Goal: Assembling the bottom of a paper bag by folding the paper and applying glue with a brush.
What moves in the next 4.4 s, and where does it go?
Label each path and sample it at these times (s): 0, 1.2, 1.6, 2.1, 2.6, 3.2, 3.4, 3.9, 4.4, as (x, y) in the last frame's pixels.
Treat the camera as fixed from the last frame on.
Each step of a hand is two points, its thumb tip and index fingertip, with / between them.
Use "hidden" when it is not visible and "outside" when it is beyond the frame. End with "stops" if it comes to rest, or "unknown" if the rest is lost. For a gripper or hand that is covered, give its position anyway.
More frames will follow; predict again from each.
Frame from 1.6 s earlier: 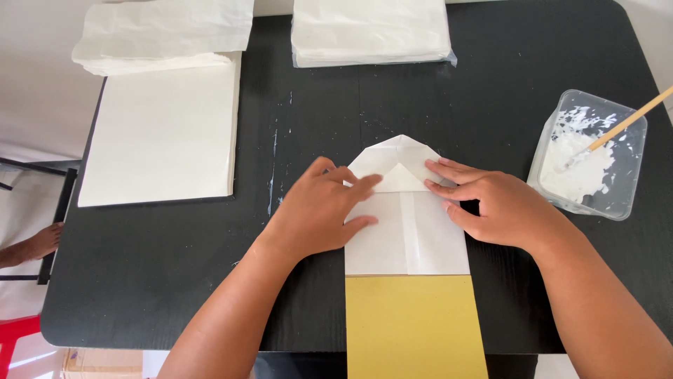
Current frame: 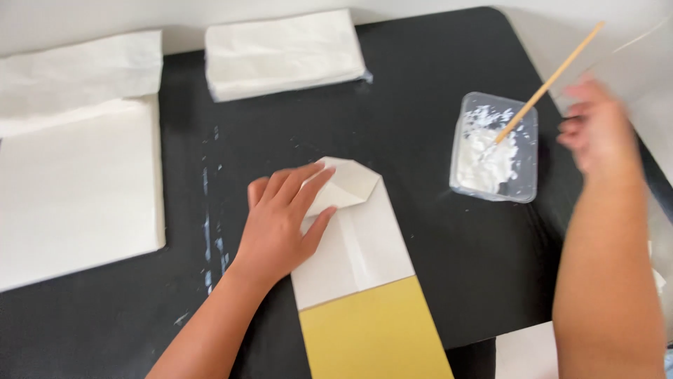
long wooden glue brush: (545, 88) (622, 76) (583, 77) (589, 93) (599, 82) (611, 90) (602, 93) (574, 96) (472, 78)
left hand: (331, 205)/(331, 171) (339, 220)/(343, 197) (339, 224)/(342, 196) (337, 225)/(338, 197) (336, 227)/(339, 199) (335, 231)/(339, 199) (334, 235)/(330, 205) (359, 227)/(337, 180) (358, 229)/(328, 180)
right hand: (590, 78)/(574, 85) (582, 78)/(576, 88) (557, 88)/(550, 94) (569, 88)/(566, 91) (562, 87)/(560, 90) (633, 69)/(637, 84) (648, 66)/(621, 93) (623, 73)/(595, 87) (515, 66)/(503, 58)

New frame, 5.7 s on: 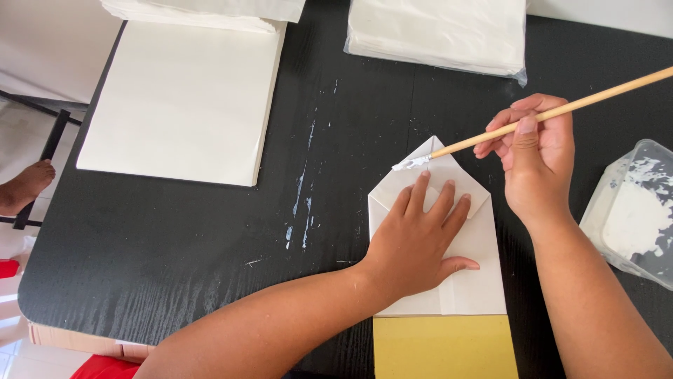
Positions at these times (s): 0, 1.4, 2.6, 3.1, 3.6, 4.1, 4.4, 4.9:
long wooden glue brush: (547, 115) (562, 119) (570, 124) (585, 129) (582, 148) (590, 147) (594, 135) (588, 137)
right hand: (525, 116)/(517, 111) (533, 115)/(538, 116) (539, 120)/(544, 114) (554, 121)/(562, 115) (530, 141)/(545, 135) (555, 137)/(571, 133) (571, 124)/(582, 122) (545, 127)/(560, 123)

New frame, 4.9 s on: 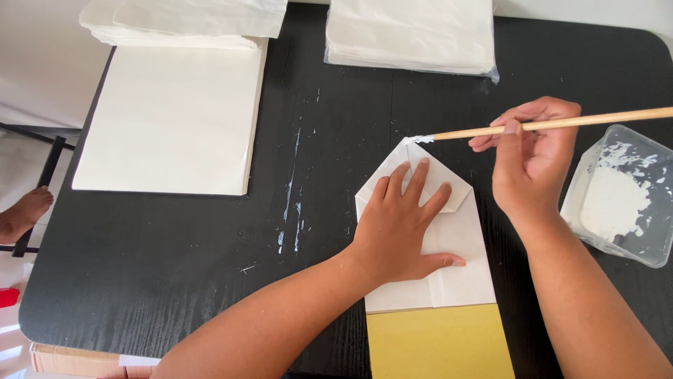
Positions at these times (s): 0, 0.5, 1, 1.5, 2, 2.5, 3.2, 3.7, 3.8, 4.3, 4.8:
long wooden glue brush: (549, 124) (551, 136) (561, 139) (564, 144) (581, 146) (579, 118) (591, 124) (591, 128) (595, 130) (579, 141) (581, 150)
right hand: (510, 117)/(523, 113) (515, 128)/(530, 120) (518, 133)/(536, 126) (528, 138)/(537, 129) (534, 142)/(544, 133) (540, 113)/(553, 110) (548, 118)/(562, 117) (549, 121)/(562, 119) (559, 121)/(571, 117) (525, 137)/(537, 131) (523, 147)/(531, 141)

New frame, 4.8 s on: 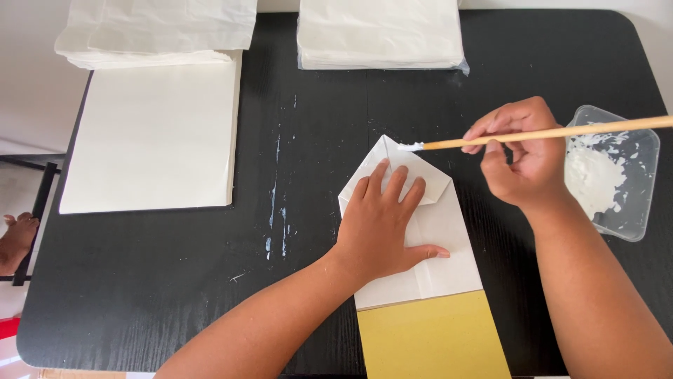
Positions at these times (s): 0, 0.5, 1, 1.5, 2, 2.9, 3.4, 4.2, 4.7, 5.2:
long wooden glue brush: (543, 134) (558, 131) outside outside (625, 154) stops
left hand: (448, 256)/(417, 182) (447, 256)/(416, 184) (447, 247)/(422, 185) (443, 244)/(426, 186) (450, 248)/(422, 186) (380, 202)/(358, 151) (388, 198)/(386, 141) (386, 172)/(400, 122) (397, 202)/(404, 140) (394, 215)/(396, 173)
right hand: (489, 135)/(495, 129) (514, 129)/(515, 126) outside outside outside (402, 198)/(406, 142) (404, 196)/(405, 153) (402, 195)/(409, 139) (405, 193)/(405, 144) (413, 194)/(410, 145)

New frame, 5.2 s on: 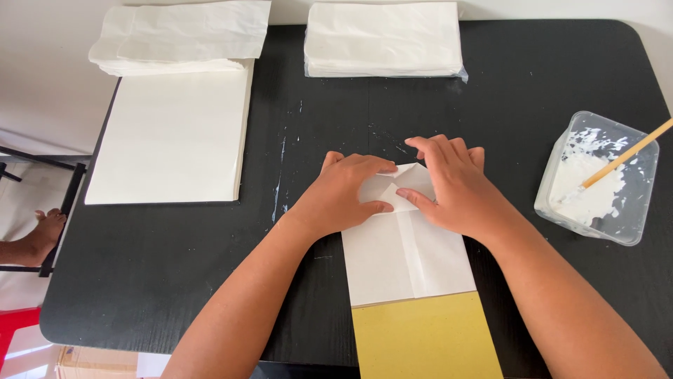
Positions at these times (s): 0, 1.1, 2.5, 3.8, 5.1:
left hand: (390, 211)/(394, 172) (386, 206)/(390, 168) (385, 178)/(395, 151) (396, 194)/(408, 166) (391, 182)/(404, 167)
right hand: (411, 194)/(408, 146) (411, 200)/(411, 196) (419, 206)/(415, 167) (413, 205)/(411, 169) (411, 204)/(412, 175)

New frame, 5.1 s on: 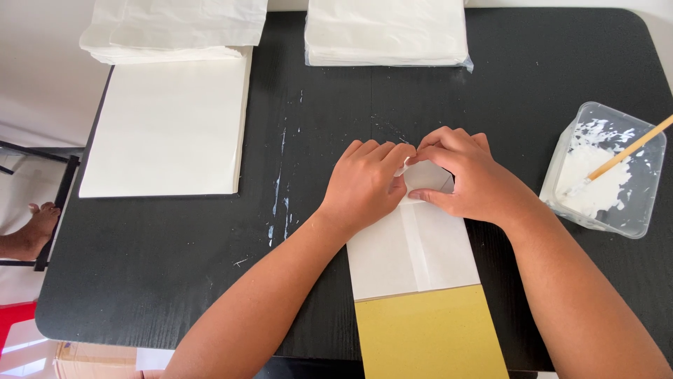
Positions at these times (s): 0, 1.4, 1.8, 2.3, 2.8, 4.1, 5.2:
white and yellow paper bag: (415, 284) (415, 284) (416, 283) (416, 285) (413, 280) (404, 266) (400, 265)
left hand: (394, 174)/(408, 159) (396, 197)/(407, 162) (389, 202)/(403, 166) (396, 214)/(403, 176) (381, 202)/(375, 144) (374, 208)/(374, 158) (380, 199)/(388, 154)
right hand: (415, 197)/(416, 167) (412, 198)/(407, 188) (413, 199)/(409, 193) (414, 193)/(410, 179) (412, 189)/(415, 157) (426, 174)/(412, 144) (419, 187)/(413, 156)

